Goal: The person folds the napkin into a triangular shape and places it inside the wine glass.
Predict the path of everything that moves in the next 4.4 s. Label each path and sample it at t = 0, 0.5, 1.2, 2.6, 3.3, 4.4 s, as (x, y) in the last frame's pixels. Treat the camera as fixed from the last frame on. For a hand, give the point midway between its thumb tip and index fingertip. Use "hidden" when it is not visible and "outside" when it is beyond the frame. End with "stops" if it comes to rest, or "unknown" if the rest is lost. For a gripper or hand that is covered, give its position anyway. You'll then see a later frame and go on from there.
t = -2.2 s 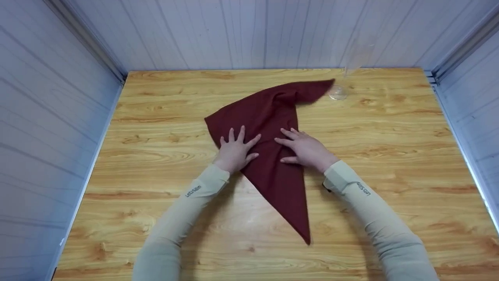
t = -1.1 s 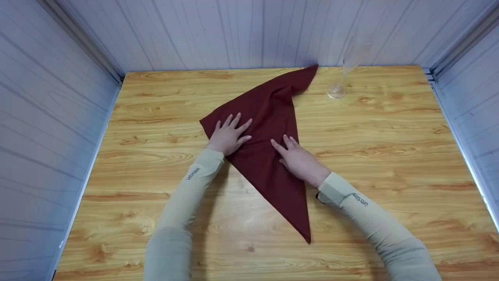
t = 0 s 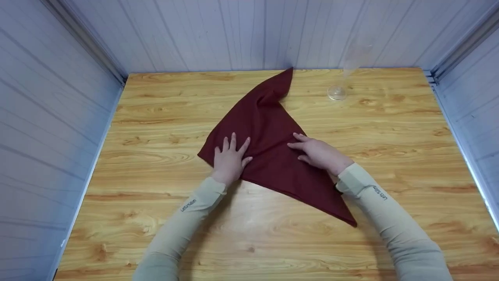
left hand: (249, 146) (247, 137) (249, 134) (251, 155) (249, 145) (253, 158)
right hand: (291, 150) (289, 154) (278, 169) (300, 154) (291, 168) (305, 148)

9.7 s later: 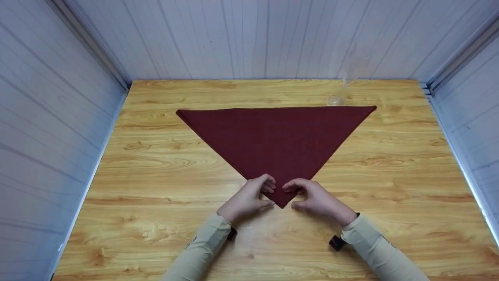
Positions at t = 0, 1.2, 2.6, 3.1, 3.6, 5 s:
left hand: (273, 192) (272, 192) (274, 186) (274, 183) stops
right hand: (285, 196) (284, 195) (285, 187) (287, 188) (284, 186) (285, 181)

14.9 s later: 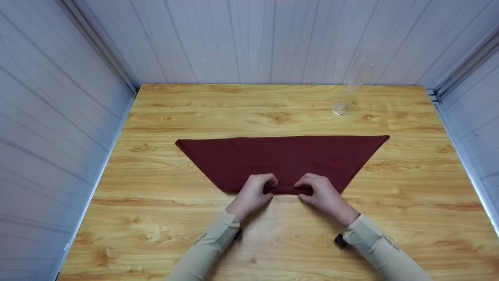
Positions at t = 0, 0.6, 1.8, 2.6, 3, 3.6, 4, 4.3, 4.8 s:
left hand: (273, 188) (270, 187) (265, 183) (269, 185) (267, 181) (266, 178) (265, 177) (265, 182) (264, 175)
right hand: (293, 190) (295, 186) (296, 184) (296, 184) (296, 182) (296, 176) stops

